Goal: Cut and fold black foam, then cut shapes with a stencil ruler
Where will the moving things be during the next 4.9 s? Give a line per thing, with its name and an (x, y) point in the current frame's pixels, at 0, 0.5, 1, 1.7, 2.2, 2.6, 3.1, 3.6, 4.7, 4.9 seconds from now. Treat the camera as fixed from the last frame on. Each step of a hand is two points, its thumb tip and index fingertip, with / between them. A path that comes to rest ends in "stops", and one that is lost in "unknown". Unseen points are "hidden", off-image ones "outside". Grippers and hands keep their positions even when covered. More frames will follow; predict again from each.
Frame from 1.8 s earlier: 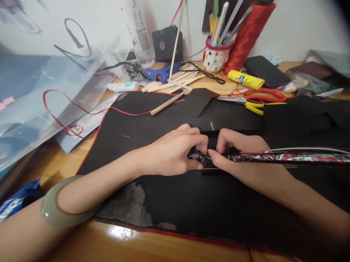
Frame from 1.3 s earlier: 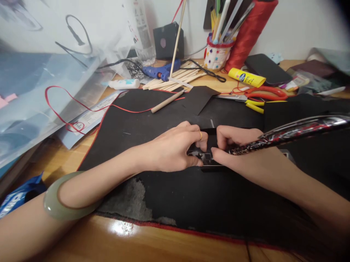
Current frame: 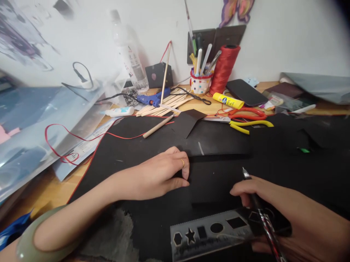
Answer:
clear stencil ruler: (229, 229) (240, 195) (233, 206) (230, 187) (231, 189) (231, 187) (232, 189) (230, 189) (208, 190) (188, 189)
black patterned pen: (265, 222) (274, 202) (264, 207) (257, 203) (259, 203) (281, 199) outside outside outside outside
left hand: (189, 186)/(187, 183) (193, 193)/(186, 183) (172, 175)/(197, 165) (192, 175)/(200, 168) (204, 194)/(202, 181) (201, 190)/(203, 182) (199, 191)/(202, 183) (201, 190)/(202, 181) (177, 190)/(179, 185) (176, 185)/(177, 180)
right hand: (260, 221)/(233, 196) (265, 200)/(247, 175) (259, 209)/(236, 192) (246, 198)/(236, 174) (248, 191)/(241, 173) (264, 170)/(263, 161) (336, 137)/outside (341, 139)/outside (318, 146)/(340, 149) (289, 156)/(313, 159)

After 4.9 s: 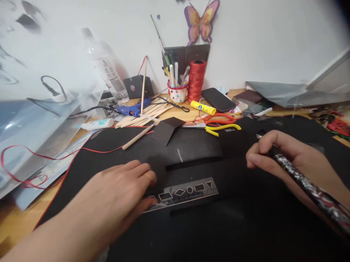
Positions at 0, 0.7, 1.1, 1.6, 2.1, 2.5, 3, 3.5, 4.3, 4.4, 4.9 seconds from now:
clear stencil ruler: (165, 198) (162, 195) (147, 197) stops
black patterned pen: (304, 183) (243, 214) (243, 213) (246, 216) (282, 170) (251, 178) (247, 180) (249, 182) (248, 178) (247, 175) (210, 153)
left hand: (153, 195)/(154, 190) (171, 197)/(170, 189) (171, 198)/(173, 187) (177, 196)/(181, 188) (178, 195)/(182, 190) (179, 198)/(183, 193) (177, 198)/(183, 195) (177, 198)/(186, 197) (177, 196)/(186, 200) stops
right hand: (244, 156)/(261, 156) (223, 197)/(223, 185) (222, 196)/(220, 183) (222, 195)/(220, 183) (233, 175)/(227, 177) (195, 178)/(204, 186) (193, 181)/(201, 188) (193, 180)/(201, 188) (195, 183)/(204, 190) (196, 183)/(206, 191) (187, 179)/(196, 183)

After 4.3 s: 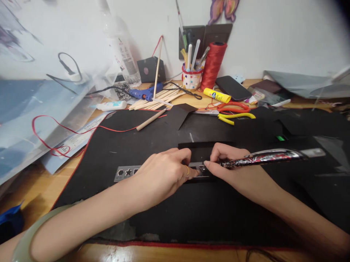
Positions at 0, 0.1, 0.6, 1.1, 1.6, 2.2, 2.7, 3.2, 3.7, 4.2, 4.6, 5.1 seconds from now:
clear stencil ruler: (162, 172) (162, 173) (162, 172) (161, 172) (162, 172) (161, 172) (162, 172) (162, 172) (158, 173) (141, 151) (149, 148) (151, 152)
black patterned pen: (265, 158) (265, 155) (228, 135) (233, 140) (230, 141) (228, 139) (228, 143) (228, 137) (311, 116) (257, 183) (223, 187) (223, 183)
left hand: (191, 172)/(199, 178) (192, 173)/(197, 178) (191, 174)/(198, 179) (194, 175)/(191, 180) (191, 175)/(179, 183) (192, 174)/(190, 181) (190, 174)/(191, 181) (196, 174)/(190, 180) (184, 175)/(190, 164) (166, 152)/(173, 152) (173, 146)/(173, 144) (173, 155)/(176, 149)
right hand: (209, 163)/(218, 168) (210, 163)/(220, 170) (201, 158)/(211, 161) (204, 158)/(212, 160) (200, 158)/(208, 163) (203, 160)/(212, 163) (198, 159)/(208, 164) (202, 157)/(212, 162) (241, 122)/(252, 135) (220, 155)/(217, 144) (214, 183)/(206, 155) (214, 182)/(206, 156)

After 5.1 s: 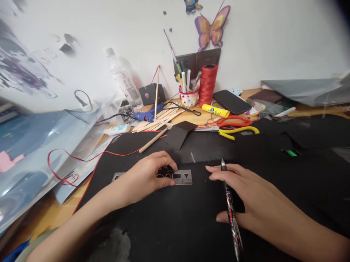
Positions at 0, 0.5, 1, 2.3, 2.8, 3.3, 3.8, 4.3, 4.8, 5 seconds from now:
clear stencil ruler: (152, 178) (154, 182) (156, 183) (167, 181) (162, 183) (162, 183) (162, 183) stops
black patterned pen: (231, 211) (232, 207) (231, 208) (238, 208) (237, 208) (237, 208) (237, 208) (294, 192) (266, 152) (235, 156)
left hand: (174, 179)/(177, 173) (177, 186)/(178, 175) (161, 186)/(163, 177) (173, 184)/(173, 176) (182, 188)/(184, 177) (180, 185)/(180, 180) (181, 185)/(180, 179) (181, 187)/(178, 179) stops
right hand: (221, 209)/(209, 179) (224, 209)/(210, 181) (224, 207)/(209, 181) (225, 197)/(218, 178) (225, 196)/(217, 178) (224, 196)/(216, 178) (223, 193)/(218, 177) (234, 169)/(225, 159) (201, 166)/(207, 170) (191, 168)/(197, 170)

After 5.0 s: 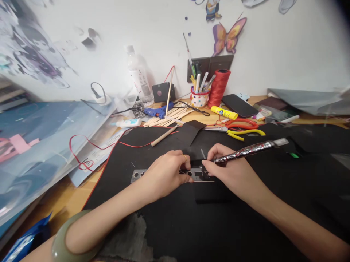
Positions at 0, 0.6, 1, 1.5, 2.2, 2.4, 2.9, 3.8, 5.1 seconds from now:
clear stencil ruler: (172, 175) (172, 176) (172, 175) (172, 176) (173, 176) (173, 175) (173, 176) (173, 176) (166, 156)
black patterned pen: (247, 151) (241, 160) (239, 162) (237, 158) (232, 146) (228, 151) (225, 155) (224, 148) (313, 164)
left hand: (191, 179)/(188, 172) (191, 178)/(188, 172) (193, 179)/(191, 172) (192, 178)/(192, 172) (192, 179)/(191, 173) (192, 179)/(191, 173) (193, 180)/(191, 173) (193, 179)/(191, 172) (178, 137)/(176, 137)
right hand: (205, 161)/(210, 163) (201, 166)/(209, 171) (199, 167)/(206, 172) (200, 167)/(206, 172) (203, 165)/(212, 167) (202, 166)/(211, 170) (199, 165)/(207, 169) (202, 167)/(210, 171) (232, 130)/(224, 122)

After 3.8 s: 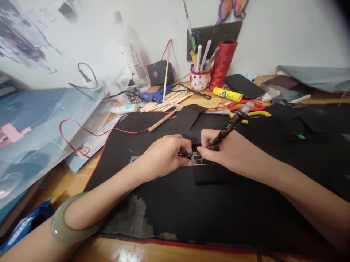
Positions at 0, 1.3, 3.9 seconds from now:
clear stencil ruler: (172, 160) (161, 134) hidden
black patterned pen: (227, 129) (342, 134) hidden
left hand: (193, 162)/(191, 156) (174, 113)/(173, 113) (185, 138)/(182, 138)
right hand: (202, 150)/(211, 153) (240, 100)/(230, 94) unknown

